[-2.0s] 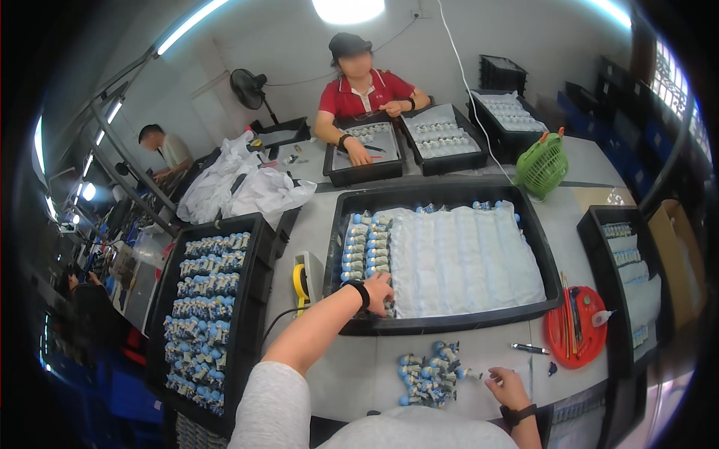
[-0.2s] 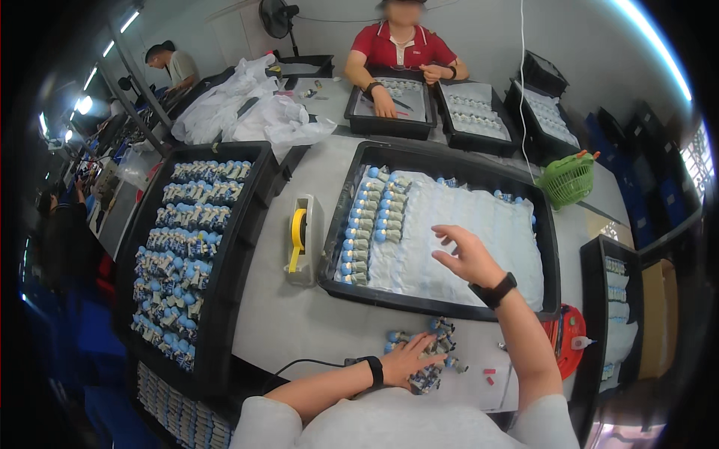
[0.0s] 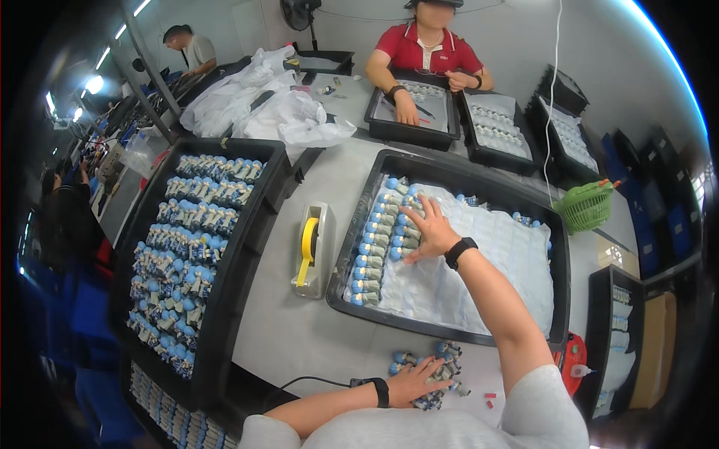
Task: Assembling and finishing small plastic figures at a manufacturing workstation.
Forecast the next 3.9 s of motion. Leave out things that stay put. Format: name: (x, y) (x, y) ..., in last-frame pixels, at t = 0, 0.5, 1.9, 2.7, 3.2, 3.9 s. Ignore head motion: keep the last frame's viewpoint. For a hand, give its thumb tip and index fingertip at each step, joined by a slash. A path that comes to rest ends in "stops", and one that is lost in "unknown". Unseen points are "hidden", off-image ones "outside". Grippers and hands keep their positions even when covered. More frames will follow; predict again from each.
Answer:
row of blue-capped figures: (407, 233) (406, 235) (410, 238) (472, 390) (471, 390) (465, 388)
blue-capped plastic figure: (374, 249) (374, 249) (372, 251) (368, 226) (428, 295) (451, 379)
left hand: (412, 405)/(453, 380) (416, 398)/(452, 378) (367, 255)/(372, 245) (371, 230)/(371, 225) (430, 286)/(430, 287) (454, 369)/(452, 369)
right hand: (412, 261)/(405, 213) (412, 257)/(401, 218) (409, 258)/(402, 224) (466, 410)/(471, 385) (471, 398)/(481, 369) (495, 367)/(500, 356)

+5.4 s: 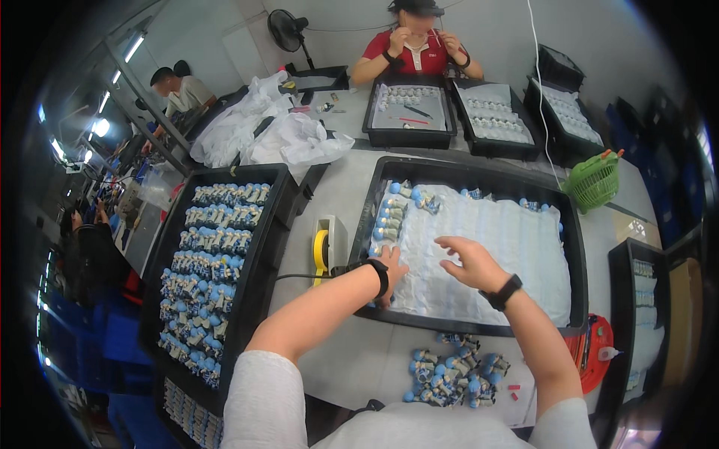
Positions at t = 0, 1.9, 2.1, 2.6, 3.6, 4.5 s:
row of blue-capped figures: (384, 275) (486, 370) (486, 372) (494, 397) (489, 397) hidden
row of blue-capped figures: (391, 219) (500, 372) hidden hidden hidden hidden
left hand: (381, 306)/(402, 269) (454, 402)/(481, 380) (465, 400)/(487, 380) (465, 420)/(497, 407) (447, 429)/(457, 430) (432, 440)/(438, 438)
right hand: (444, 265)/(439, 241) (502, 385)/(511, 362) (514, 426)/(519, 422) outside (431, 445)/(439, 441) outside

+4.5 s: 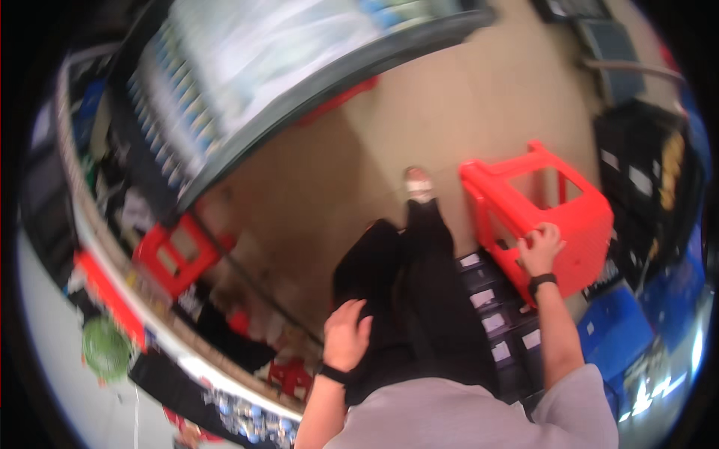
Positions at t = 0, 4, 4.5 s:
red plastic stool: (541, 219) (523, 169) hidden
left hand: (367, 319)/(361, 303) (239, 307)/(234, 307) (230, 284)/(221, 288)

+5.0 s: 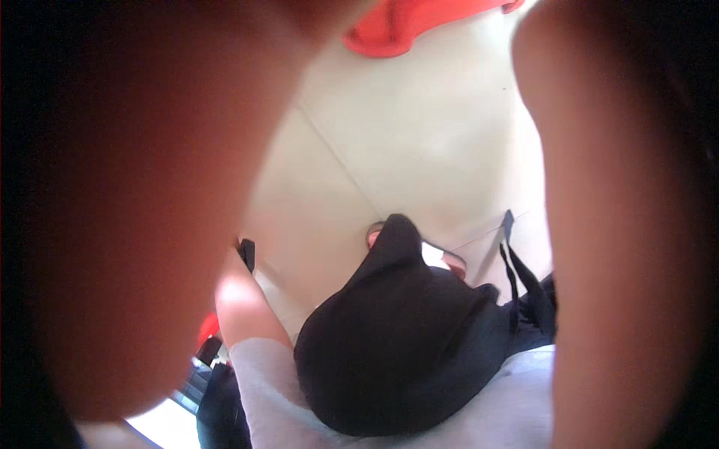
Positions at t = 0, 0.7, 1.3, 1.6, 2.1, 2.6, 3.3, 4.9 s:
red plastic stool: hidden (685, 224) (692, 222) (702, 228) (703, 216) (688, 173) (668, 186) hidden
left hand: (202, 212)/(197, 209) (215, 206)/(214, 207) (235, 145)/(221, 136) unknown

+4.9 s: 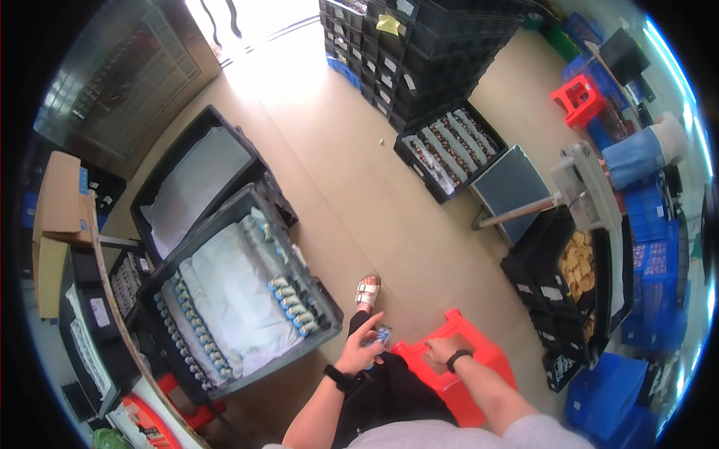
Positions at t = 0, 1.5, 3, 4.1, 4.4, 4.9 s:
red plastic stool: (463, 365) (397, 378) hidden hidden hidden hidden
left hand: (384, 349)/(382, 321) outside outside outside outside outside
right hand: (425, 355)/(424, 346) (436, 368)/(435, 364) outside unknown

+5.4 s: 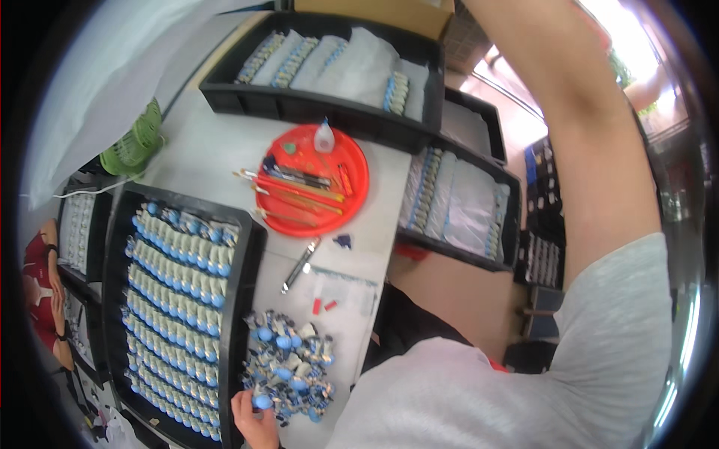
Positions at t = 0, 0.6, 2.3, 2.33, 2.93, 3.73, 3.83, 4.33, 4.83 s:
white plastic liner sheet: (101, 79) outside (359, 58) (359, 68) hidden hidden hidden hidden hidden
red plastic stool: hidden hidden (449, 411) (449, 411) (449, 411) (459, 354) (458, 356) (445, 362) (444, 337)
left hand: (265, 405)/(250, 391) (285, 351)/(270, 342) (394, 360)/(385, 351) (396, 366)/(388, 356) (380, 408)/(380, 403) (362, 439)/(358, 433) (358, 441)/(353, 436) outside (337, 442)/(338, 436)
right hand: outside outside (364, 45)/(358, 39) (374, 55)/(367, 51) (433, 359)/(434, 355) (455, 386)/(464, 365) (460, 385)/(467, 366) (459, 392)/(465, 370) (447, 372)/(449, 349)

